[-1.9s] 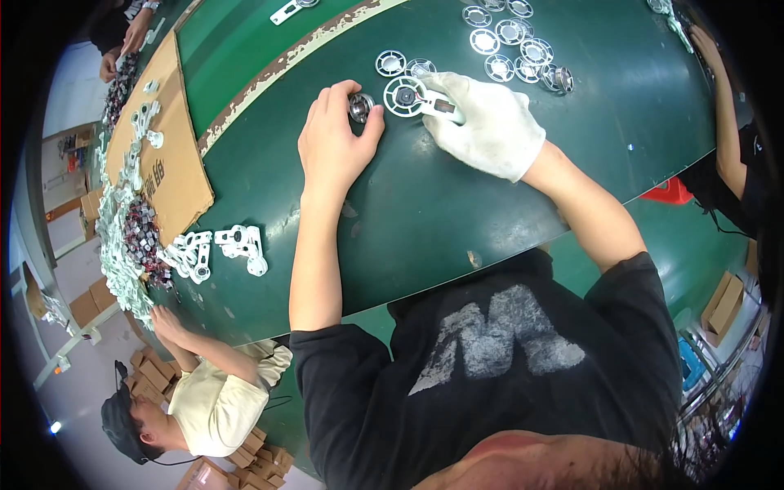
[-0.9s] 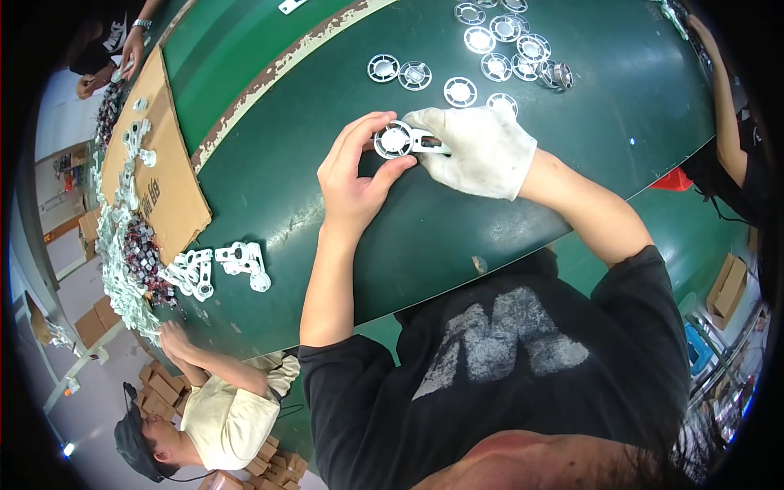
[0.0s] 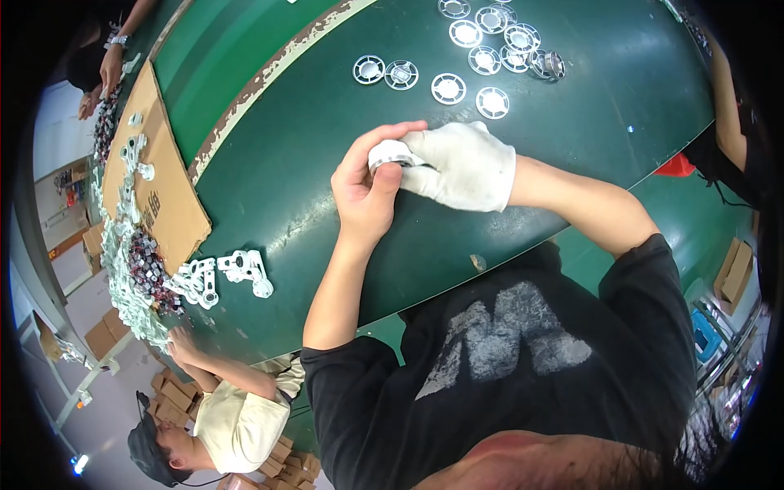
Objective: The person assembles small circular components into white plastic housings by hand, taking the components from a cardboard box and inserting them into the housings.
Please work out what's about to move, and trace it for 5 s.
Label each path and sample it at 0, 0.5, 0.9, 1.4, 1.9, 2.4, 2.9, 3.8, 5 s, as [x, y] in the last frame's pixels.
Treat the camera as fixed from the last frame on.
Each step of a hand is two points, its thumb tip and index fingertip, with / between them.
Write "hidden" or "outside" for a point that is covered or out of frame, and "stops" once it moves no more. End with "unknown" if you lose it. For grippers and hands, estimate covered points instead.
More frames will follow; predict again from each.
white plastic fan housing: [394, 154] [313, 126] [270, 79] [217, 27] [217, 27] hidden hidden hidden hidden
round chrome grille: [390, 163] [292, 117] [268, 67] [239, 5] [239, 5] hidden hidden hidden hidden
white plastic fan housing: hidden hidden hidden hidden [292, 211] [337, 210] [387, 159] [405, 121] [401, 179]
round chrome grille: [369, 70] [369, 70] [369, 70] [369, 70] [369, 70] [369, 70] [369, 70] [368, 153] [395, 192]
white plastic fan housing: hidden hidden hidden [172, 271] [203, 244] [215, 221] stops
left hand: [397, 169]/[401, 125] [344, 68]/[361, 73] [183, 128]/[192, 117] [176, 266]/[165, 274] [208, 245]/[199, 247] [338, 228]/[309, 223] [399, 167]/[377, 136] [382, 164]/[361, 139] [412, 194]/[401, 150]
right hand: [391, 176]/[390, 160] [410, 141]/[413, 113] [417, 163]/[411, 140] [410, 158]/[408, 139] [415, 154]/[411, 139] [403, 161]/[402, 146] [406, 160]/[385, 138] [423, 123]/[415, 102] [398, 200]/[409, 182]

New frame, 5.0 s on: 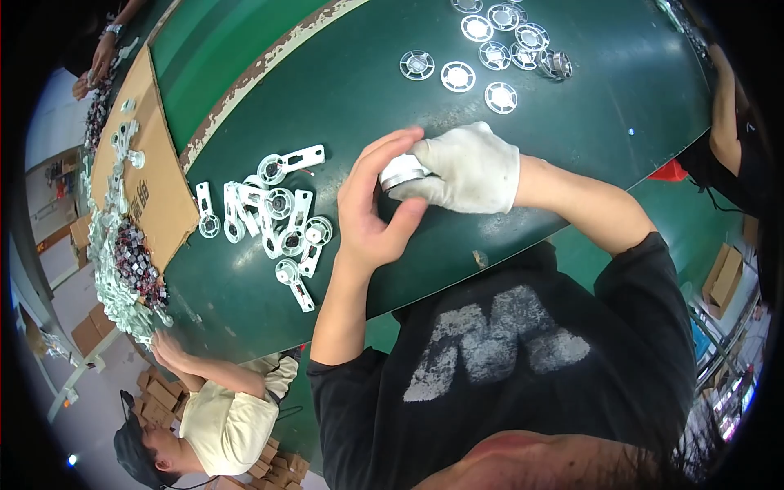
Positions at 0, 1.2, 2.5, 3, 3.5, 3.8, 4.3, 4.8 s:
white plastic fan housing: [407, 170] outside outside outside hidden hidden hidden hidden
round chrome grille: [404, 181] outside outside outside hidden hidden hidden hidden
white plastic fan housing: [289, 163] [296, 160] [447, 56] [416, 134] [404, 157] [408, 142] stops
round chrome grille: [416, 65] [416, 65] [396, 81] [398, 135] [389, 158] [392, 144] stops
left hand: [416, 187]/[407, 141] [292, 153]/[269, 132] [404, 87]/[390, 50] [416, 150]/[380, 119] [428, 158]/[373, 129] [413, 163]/[391, 114] [410, 165]/[388, 125] [413, 162]/[383, 124]
right hand: [400, 193]/[410, 176] [406, 189]/[407, 176] [445, 66]/[441, 48] [418, 137]/[412, 116] [422, 161]/[408, 141] [425, 145]/[412, 129] [422, 145]/[411, 129] [419, 142]/[410, 125]

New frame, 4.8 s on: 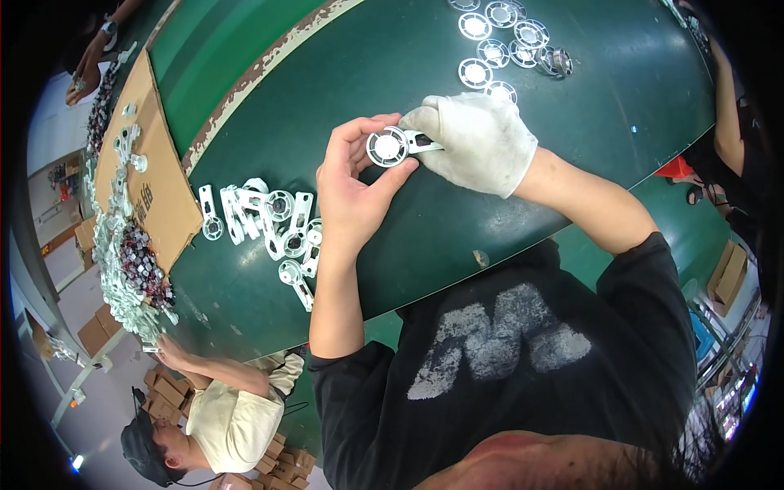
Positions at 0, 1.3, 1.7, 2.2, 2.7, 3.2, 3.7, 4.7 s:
white plastic fan housing: [402, 145] [480, 137] outside outside outside outside hidden hidden
round chrome grille: [387, 147] [456, 144] outside outside outside outside hidden hidden
white plastic fan housing: hidden hidden hidden [273, 204] [273, 194] [340, 86] outside [428, 118]
round chrome grille: [474, 73] [474, 73] [474, 73] [474, 73] [474, 73] [474, 73] [455, 85] [390, 131]
left hand: [413, 162]/[382, 124] [397, 162]/[395, 129] [228, 40]/[229, 36] [278, 198]/[259, 189] [285, 201]/[271, 180] [373, 67]/[363, 61] [445, 105]/[442, 84] [413, 147]/[384, 120]
right hand: [420, 142]/[410, 125] [396, 173]/[394, 156] [399, 162]/[388, 139] [407, 157]/[396, 137] [401, 159]/[392, 142] [389, 106]/[394, 42] [481, 2]/[475, 9] [446, 155]/[446, 156]

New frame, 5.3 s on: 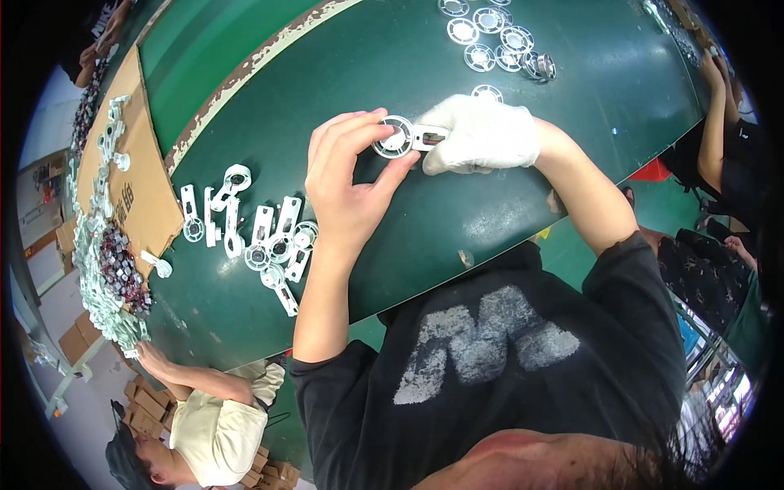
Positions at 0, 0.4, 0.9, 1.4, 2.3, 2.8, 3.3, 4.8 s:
white plastic fan housing: [408, 137] [392, 147] [381, 155] outside outside hidden hidden hidden
round chrome grille: [392, 136] [394, 155] [380, 164] outside hidden hidden hidden hidden
white plastic fan housing: hidden hidden hidden hidden [245, 190] outside outside [400, 145]
round chrome grille: [486, 94] [486, 94] [486, 94] [486, 94] [486, 94] [486, 94] [467, 115] [377, 147]
left hand: [409, 154]/[389, 129] [409, 179]/[389, 111] [407, 154]/[405, 123] [215, 29]/[213, 28] [262, 177]/[255, 167] [435, 121]/[430, 84] [461, 132]/[458, 94] [414, 161]/[378, 121]
right hand: [426, 166]/[443, 167] [390, 172]/[384, 157] [377, 175]/[380, 149] [379, 178]/[370, 158] [371, 170]/[362, 163] outside/[458, 3] [484, 1]/[465, 17] [404, 142]/[396, 122]

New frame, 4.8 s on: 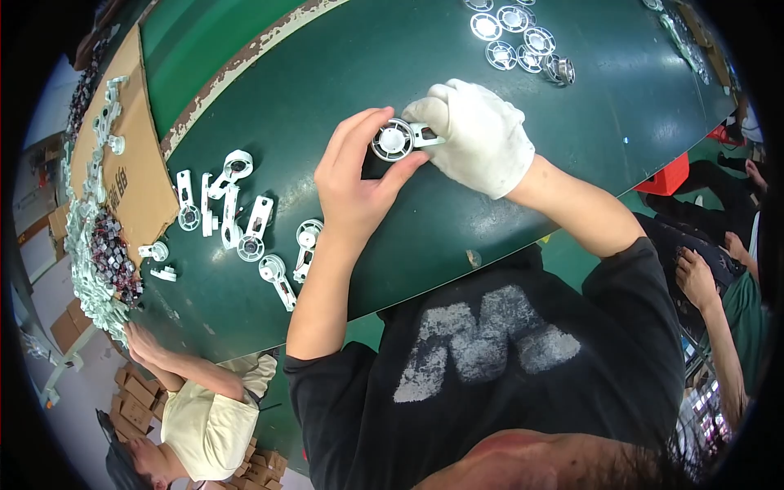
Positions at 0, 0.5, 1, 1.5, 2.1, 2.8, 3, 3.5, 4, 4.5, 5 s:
white plastic fan housing: [407, 137] [406, 138] [357, 160] [339, 159] outside outside outside outside hidden hidden hidden
round chrome grille: [392, 140] [395, 140] [391, 160] [316, 67] [256, 3] hidden hidden hidden hidden hidden hidden
white plastic fan housing: [232, 171] [232, 171] [232, 171] [232, 171] [232, 171] outside outside [416, 92] [411, 139] [414, 141] [397, 158]
round chrome grille: [501, 55] [501, 55] [501, 55] [501, 55] [501, 55] [482, 69] [477, 73] [387, 126] [398, 137] [398, 142] [394, 169]
left hand: [427, 156]/[393, 112] [423, 155]/[394, 106] [420, 182]/[392, 116] [396, 168]/[389, 132] [230, 71]/[223, 64] [477, 62]/[448, 18] [487, 99]/[477, 75] [398, 136]/[380, 120] [418, 152]/[392, 129] [419, 157]/[401, 116] [426, 169]/[421, 130]
right hand: [418, 135]/[411, 114] [419, 135]/[413, 119] [397, 175]/[404, 176] [383, 182]/[378, 165] [399, 143]/[384, 107] [474, 14]/[472, 5] [502, 1]/[500, 4] [438, 99]/[432, 82] [430, 146]/[422, 129] [425, 152]/[421, 127] [396, 176]/[400, 160]

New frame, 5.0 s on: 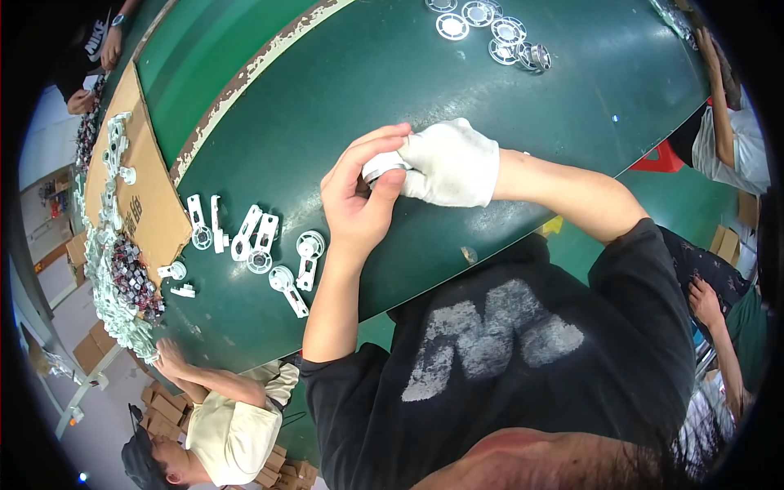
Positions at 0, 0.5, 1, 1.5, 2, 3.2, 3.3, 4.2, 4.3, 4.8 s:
white plastic fan housing: [386, 165] [377, 117] [203, 57] [203, 57] [203, 57] [203, 57] [203, 57] [203, 57] [203, 57] hidden
round chrome grille: [383, 176] [348, 116] [205, 62] [205, 62] [205, 62] [205, 62] [205, 62] [205, 62] [205, 62] hidden
white plastic fan housing: [198, 223] [198, 223] [194, 205] [325, 110] outside outside outside [469, 3] [426, 54] [390, 147]
round chrome grille: hidden hidden hidden hidden hidden [530, 61] [526, 72] [422, 91] [381, 112] [375, 155]
left hand: [408, 173]/[398, 138] [332, 107]/[333, 108] [202, 183]/[190, 191] [292, 137]/[279, 126] outside [505, 58]/[489, 12] [533, 75]/[520, 31] [435, 107]/[413, 66] [405, 118]/[374, 74] [412, 163]/[368, 126]
right hand: [383, 183]/[389, 167] [391, 150]/[378, 114] [395, 159]/[385, 141] [382, 137]/[344, 100] outside outside outside [453, 15]/[453, 10] [432, 55]/[430, 43] [402, 138]/[403, 119]

